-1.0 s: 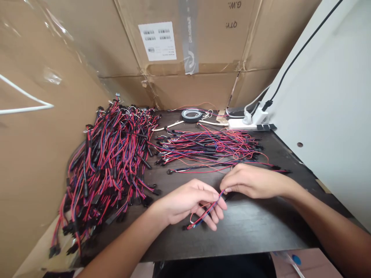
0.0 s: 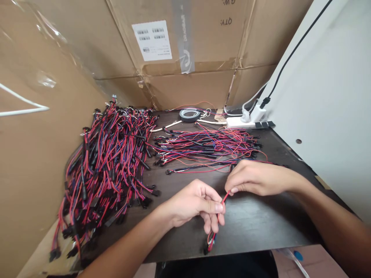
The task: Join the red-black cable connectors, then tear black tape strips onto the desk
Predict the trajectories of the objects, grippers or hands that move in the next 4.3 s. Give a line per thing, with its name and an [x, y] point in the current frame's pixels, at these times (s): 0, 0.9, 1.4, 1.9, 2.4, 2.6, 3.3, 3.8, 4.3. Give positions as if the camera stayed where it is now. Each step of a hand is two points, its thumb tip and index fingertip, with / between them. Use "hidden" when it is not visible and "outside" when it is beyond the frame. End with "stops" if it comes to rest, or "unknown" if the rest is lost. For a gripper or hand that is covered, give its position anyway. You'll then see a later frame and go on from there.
red-black cable with connectors: [225, 198] [222, 197] [221, 196] [220, 196] [222, 195] [224, 196] [222, 200] [219, 197] [216, 188]
short black tape strip: [258, 124] [258, 124] [258, 124] [258, 124] [258, 124] [258, 124] [259, 126] [211, 161] [202, 181]
left hand: [231, 211]/[223, 217] [217, 212]/[223, 211] [218, 209]/[222, 211] [216, 205]/[218, 210] [213, 206]/[216, 211] [213, 206]/[216, 213] [213, 210]/[216, 216] [209, 204]/[211, 210] [204, 196]/[206, 201]
right hand: [229, 193]/[231, 201] [227, 191]/[232, 202] [227, 190]/[233, 202] [226, 191]/[230, 202] [246, 136]/[241, 137] [263, 125]/[257, 123] [260, 124]/[255, 126] [221, 154]/[219, 153] [204, 181]/[200, 186]

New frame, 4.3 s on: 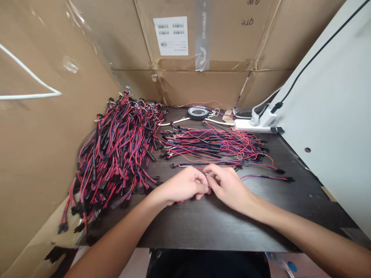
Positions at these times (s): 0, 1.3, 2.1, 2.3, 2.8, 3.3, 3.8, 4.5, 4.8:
red-black cable with connectors: [219, 185] [216, 180] [224, 193] [224, 193] [221, 196] [222, 193] [220, 190] [217, 186] [218, 183]
short black tape strip: [208, 175] [215, 166] [211, 190] [211, 190] [212, 190] [212, 189] [211, 184] [210, 183] [213, 179]
left hand: [206, 191]/[208, 196] [202, 181]/[202, 189] [206, 192]/[209, 201] [205, 192]/[209, 200] [206, 192]/[211, 200] [206, 192]/[210, 200] [206, 188]/[205, 195] [210, 187]/[209, 192] [213, 184]/[209, 189]
right hand: [208, 177]/[203, 181] [217, 167]/[214, 171] [215, 191]/[215, 199] [215, 192]/[216, 200] [214, 192]/[215, 200] [214, 192]/[213, 197] [216, 191]/[212, 192] [211, 185]/[215, 189] [212, 183]/[217, 185]

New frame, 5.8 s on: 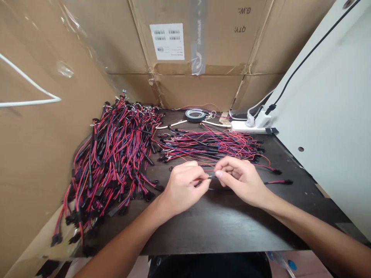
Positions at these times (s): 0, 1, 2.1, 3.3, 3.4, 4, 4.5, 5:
red-black cable with connectors: [213, 178] [214, 179] [214, 183] [209, 217] [184, 218] [111, 186] hidden hidden
left hand: [208, 176]/[205, 186] [208, 178]/[211, 181] [209, 181]/[213, 190] [179, 205]/[178, 176] [175, 203]/[176, 179] [110, 153]/[111, 163] [164, 161]/[150, 131] [179, 155]/[175, 127]
right hand: [215, 174]/[216, 177] [212, 180]/[214, 180] [215, 182]/[215, 189] [176, 180]/[186, 183] [158, 175]/[165, 178] [172, 140]/[173, 142] [213, 140]/[210, 142] [211, 153]/[210, 158]

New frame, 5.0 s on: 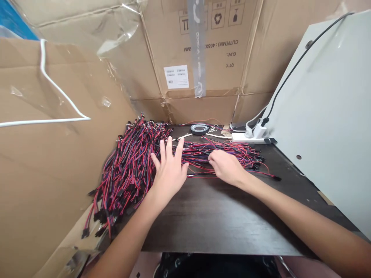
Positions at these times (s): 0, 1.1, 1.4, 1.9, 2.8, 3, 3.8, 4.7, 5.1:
red-black cable with connectors: hidden [176, 164] [196, 185] [226, 186] [208, 199] [207, 201] [204, 203] [201, 204] [200, 203]
left hand: [185, 162]/[182, 139] [137, 135]/[144, 141] [171, 179]/[168, 173] [171, 190]/[163, 182] [260, 191]/[261, 199] [249, 192]/[246, 202] [254, 198]/[250, 201] [236, 199]/[240, 206] [240, 205]/[240, 199]
right hand: [213, 160]/[212, 165] [220, 164]/[223, 168] [251, 178]/[253, 182] [298, 186]/[304, 184] [267, 194]/[272, 189] [264, 192]/[270, 189] [256, 198]/[252, 199] [253, 194]/[255, 205] [253, 197]/[254, 206]

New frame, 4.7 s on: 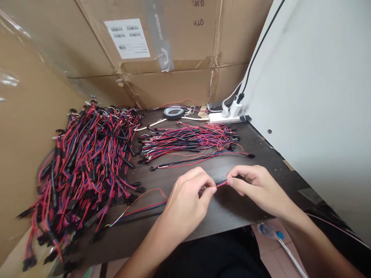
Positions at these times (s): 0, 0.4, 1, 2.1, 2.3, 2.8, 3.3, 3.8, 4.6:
red-black cable with connectors: [174, 201] [172, 200] [178, 221] [176, 230] [176, 235] [174, 234] [176, 222] [178, 203] [171, 200]
left hand: [212, 187]/[216, 194] [216, 192]/[215, 187] [233, 208]/[217, 199] [231, 210]/[217, 208] [226, 198]/[215, 203] [232, 205]/[219, 204] [223, 202]/[220, 219] [204, 189]/[209, 202] [200, 187]/[202, 196]
right hand: [228, 179]/[229, 189] [227, 182]/[229, 191] [224, 190]/[226, 198] [222, 200]/[229, 210] [219, 199]/[226, 209] [223, 195]/[226, 206] [229, 197]/[233, 211] [233, 183]/[230, 192] [210, 186]/[213, 195]

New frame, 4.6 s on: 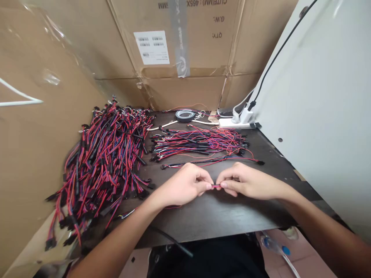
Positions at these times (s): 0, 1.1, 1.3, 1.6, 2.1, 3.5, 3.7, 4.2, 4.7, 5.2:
red-black cable with connectors: [183, 197] [179, 188] stops
short black tape strip: [253, 125] [253, 125] [252, 125] [251, 126] [257, 116] [209, 177] [209, 179] [207, 177] stops
left hand: [211, 187]/[213, 195] [206, 174]/[206, 180] [206, 176]/[205, 181] [206, 176]/[205, 182] [204, 177]/[204, 182] [204, 180]/[207, 186] [203, 183]/[207, 189] [202, 182]/[205, 188] [203, 181]/[205, 185] [207, 180]/[206, 183]
right hand: [221, 186]/[223, 196] [214, 173]/[210, 180] [239, 135]/[234, 138] [251, 128]/[249, 126] [256, 119]/[253, 119] [212, 183]/[206, 175] [213, 185]/[205, 178] [211, 192]/[204, 178] [210, 182]/[214, 183] [209, 185]/[212, 183]

